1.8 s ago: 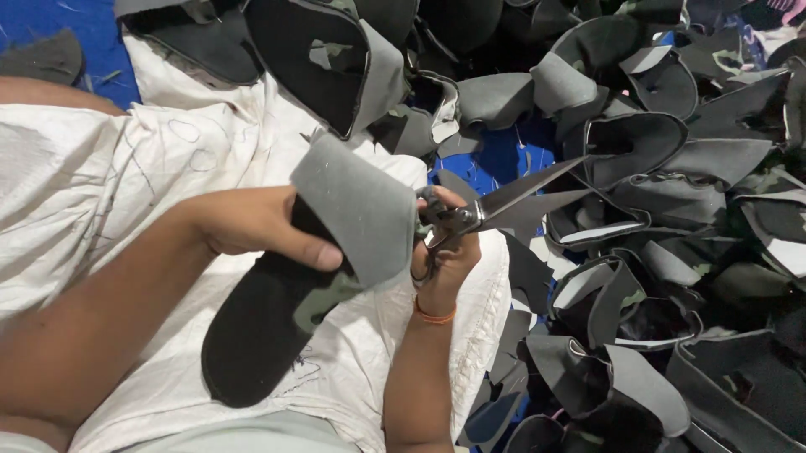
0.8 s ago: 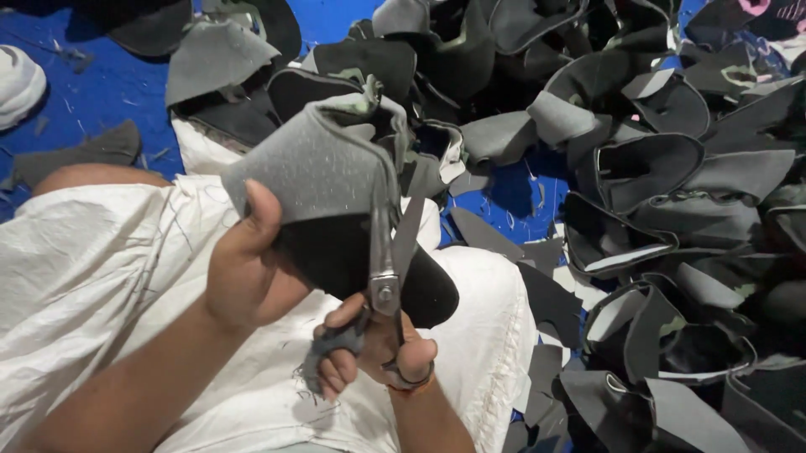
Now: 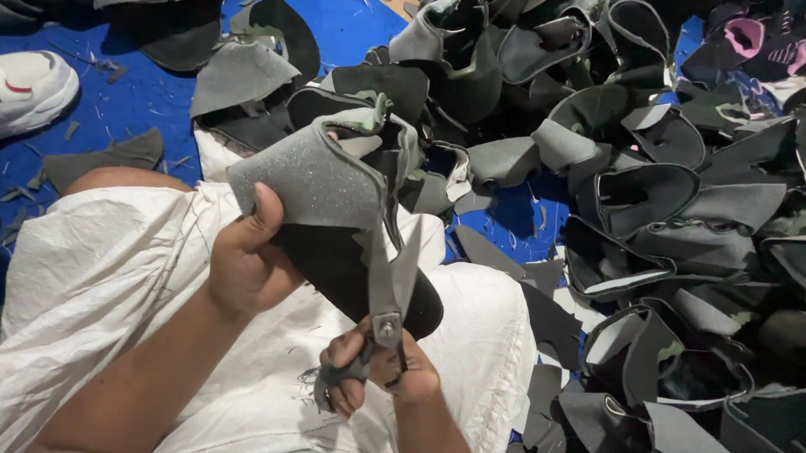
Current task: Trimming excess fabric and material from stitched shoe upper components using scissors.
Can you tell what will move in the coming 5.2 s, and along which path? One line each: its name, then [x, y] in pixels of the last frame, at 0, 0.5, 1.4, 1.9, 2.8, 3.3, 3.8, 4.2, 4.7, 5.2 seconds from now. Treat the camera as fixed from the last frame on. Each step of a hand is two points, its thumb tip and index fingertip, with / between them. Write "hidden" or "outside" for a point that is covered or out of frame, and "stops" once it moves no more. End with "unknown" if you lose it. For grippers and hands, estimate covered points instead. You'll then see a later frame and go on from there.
metal scissors: [385, 322] [394, 313] hidden hidden [473, 244] [444, 252] [429, 271] [375, 332] [372, 316] [398, 309]
black and grey shoe upper: [340, 214] [335, 205] [416, 224] [411, 242] [340, 268] [380, 252] [335, 255] [271, 193] [219, 196] [228, 194]
left hand: [265, 185]/[333, 181] [269, 175]/[340, 177] [361, 302]/[377, 295] [345, 316]/[369, 319] [362, 308]/[379, 278] [338, 359]/[364, 331] [341, 283]/[373, 261] [264, 199]/[295, 160] [213, 203]/[245, 154] [224, 204]/[239, 156]

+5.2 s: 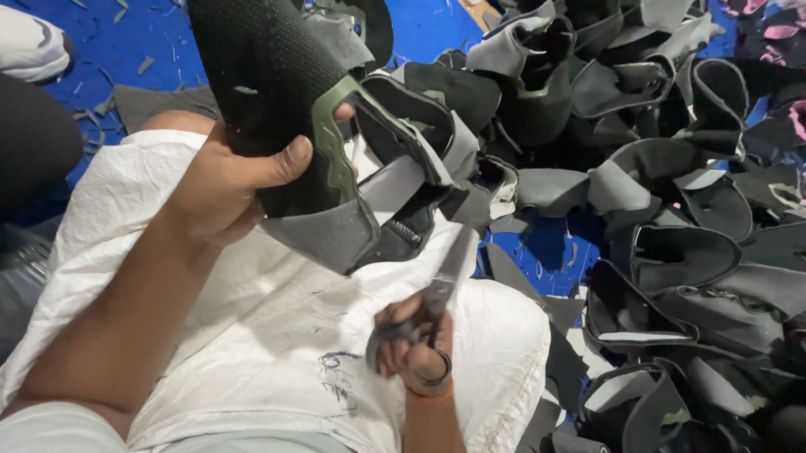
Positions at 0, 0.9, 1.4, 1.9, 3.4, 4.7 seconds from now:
metal scissors: [435, 297] [525, 266] [530, 266] [506, 252] [522, 264] [399, 326]
black and grey shoe upper: [315, 138] [423, 227] [360, 102] hidden hidden hidden
black and grey shoe upper: [428, 120] [428, 120] [428, 120] [428, 120] [455, 258] [377, 250]
left hand: [311, 148]/[333, 102] [392, 271]/[422, 198] [335, 38]/outside [365, 125]/[365, 61] [380, 295]/[396, 292] [378, 224]/[382, 228]
right hand: [423, 344]/[399, 315] [454, 266]/[480, 244] [498, 259]/[501, 244] [476, 249]/[479, 238] [510, 266]/[487, 241] [411, 351]/[377, 322]

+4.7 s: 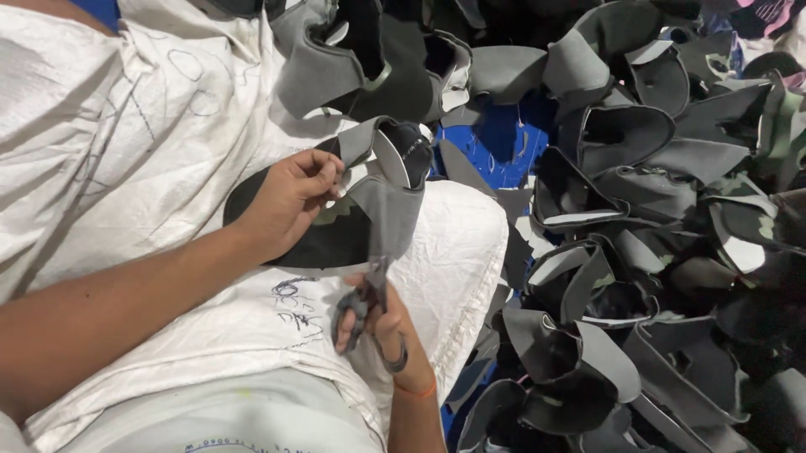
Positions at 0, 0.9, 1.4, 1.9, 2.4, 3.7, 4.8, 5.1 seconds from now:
metal scissors: [377, 287] [358, 262] [364, 267] [367, 258] [355, 250] [392, 265] [422, 273] [448, 290]
black and grey shoe upper: [340, 204] [336, 197] [346, 203] [342, 208] [340, 206] [355, 214] [460, 192] [424, 178]
left hand: [333, 168]/[338, 172] [335, 170]/[339, 174] [349, 173]/[360, 119] [344, 181]/[342, 180] [334, 169]/[332, 174] [382, 143]/[374, 155] [360, 133]/[430, 164] [340, 121]/[409, 146]
right hand: [398, 318]/[348, 281] [361, 293]/[340, 288] [355, 302]/[342, 294] [379, 307]/[338, 268] [371, 288]/[340, 258] [370, 305]/[373, 268] [447, 341]/[384, 284] [452, 358]/[394, 299]

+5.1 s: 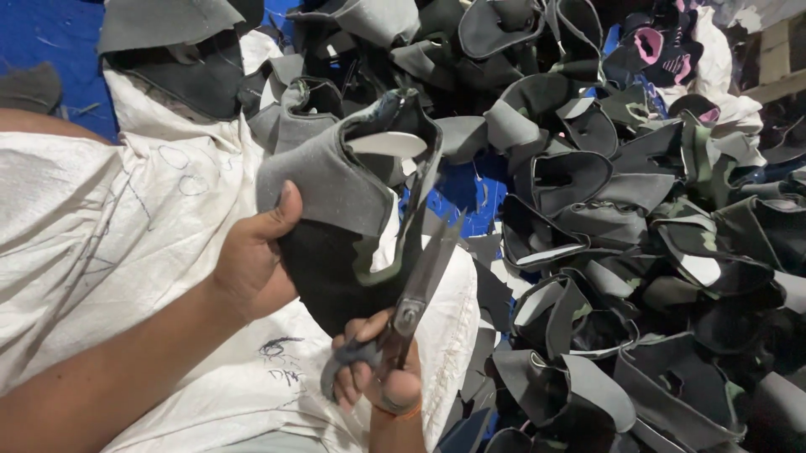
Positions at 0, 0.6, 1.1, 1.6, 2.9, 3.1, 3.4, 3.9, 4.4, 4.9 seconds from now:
metal scissors: [407, 315] [467, 266] [392, 271] [379, 273] [381, 260] [396, 253] [444, 246] [425, 276] [389, 284] [390, 277]
black and grey shoe upper: [353, 214] [385, 214] [288, 153] [283, 173] [286, 168] [291, 155] [336, 212] [327, 160] [281, 166] hidden
left hand: [293, 180]/[357, 194] [326, 301]/[354, 251] [314, 236]/[316, 198] [316, 253]/[317, 221] [322, 246]/[315, 210] [317, 263]/[318, 220] [285, 301]/[329, 249] [294, 227]/[302, 198] [287, 173]/[290, 159] outside
right hand: [416, 377]/[360, 330] [412, 309]/[413, 267] [343, 311]/[369, 257] [337, 296]/[384, 251] [346, 285]/[365, 261] [383, 283]/[366, 246] [398, 280]/[412, 238] [388, 320]/[390, 272] [352, 299]/[363, 270] [359, 288]/[366, 265]

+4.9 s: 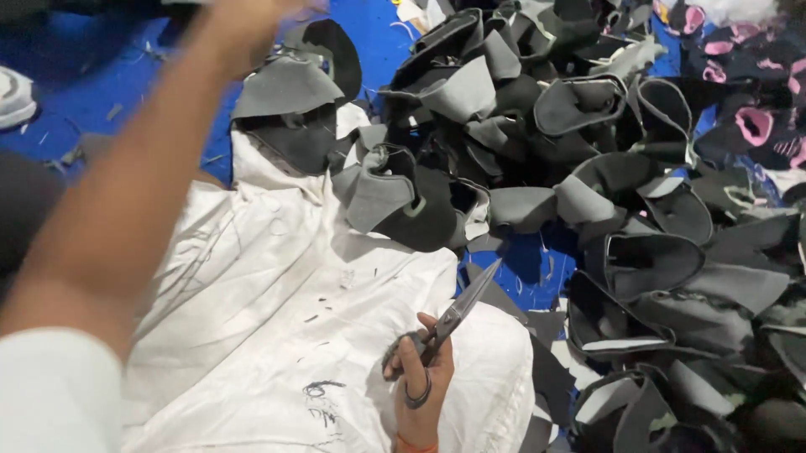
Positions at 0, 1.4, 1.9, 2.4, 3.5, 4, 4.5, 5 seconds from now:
metal scissors: [441, 330] hidden hidden hidden [505, 369] [444, 386] [420, 403] [440, 407]
black and grey shoe upper: hidden [491, 347] [488, 330] [526, 329] [444, 307] [449, 325] [450, 317] [444, 319]
black and grey shoe upper: hidden [314, 239] [314, 239] [314, 239] [309, 245] [342, 259] [342, 259] [341, 229]
left hand: [287, 31]/[312, 10] [459, 364]/[477, 324] [437, 350]/[438, 338] [480, 346]/[480, 343] [442, 291]/[443, 281] [430, 323]/[432, 316] [419, 308]/[425, 301] [410, 258]/[425, 230]

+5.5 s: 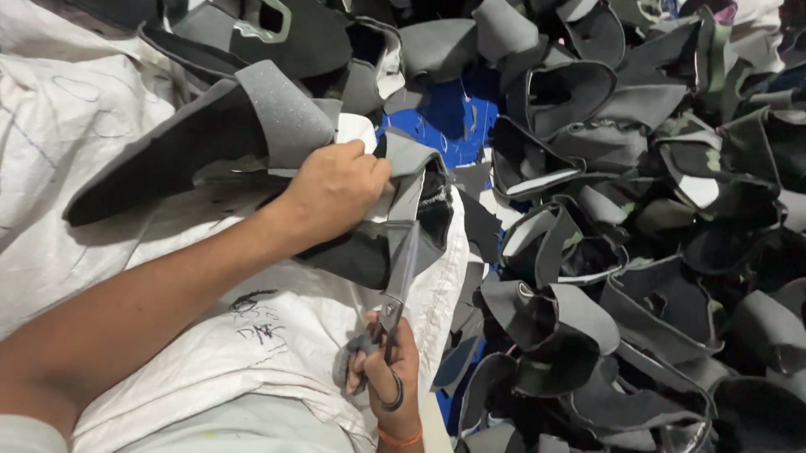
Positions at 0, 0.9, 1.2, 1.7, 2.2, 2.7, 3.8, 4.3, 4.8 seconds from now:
metal scissors: [390, 308] [399, 288] [400, 280] [399, 282] [393, 271] [411, 283] [415, 280] [399, 287] [398, 286]
black and grey shoe upper: [378, 220] [384, 224] [387, 225] [388, 219] [385, 214] [369, 217] [393, 193] [371, 174] [367, 170]
black and grey shoe upper: [214, 145] [214, 145] [214, 145] [214, 145] [214, 145] [198, 135] [198, 205] hidden hidden
left hand: [388, 188]/[370, 186] [416, 197]/[395, 178] [405, 204]/[398, 203] [393, 178]/[387, 180] [385, 185]/[379, 184] [340, 71]/[337, 72] [395, 187]/[375, 154] [367, 182]/[341, 146] [363, 186]/[341, 150]
right hand: [372, 346]/[371, 313] [374, 320]/[392, 279] [386, 310]/[392, 272] [417, 325]/[387, 271] [420, 323]/[377, 277] [398, 318]/[392, 281] [413, 351]/[395, 256] [396, 356]/[379, 267] [396, 357]/[377, 265]

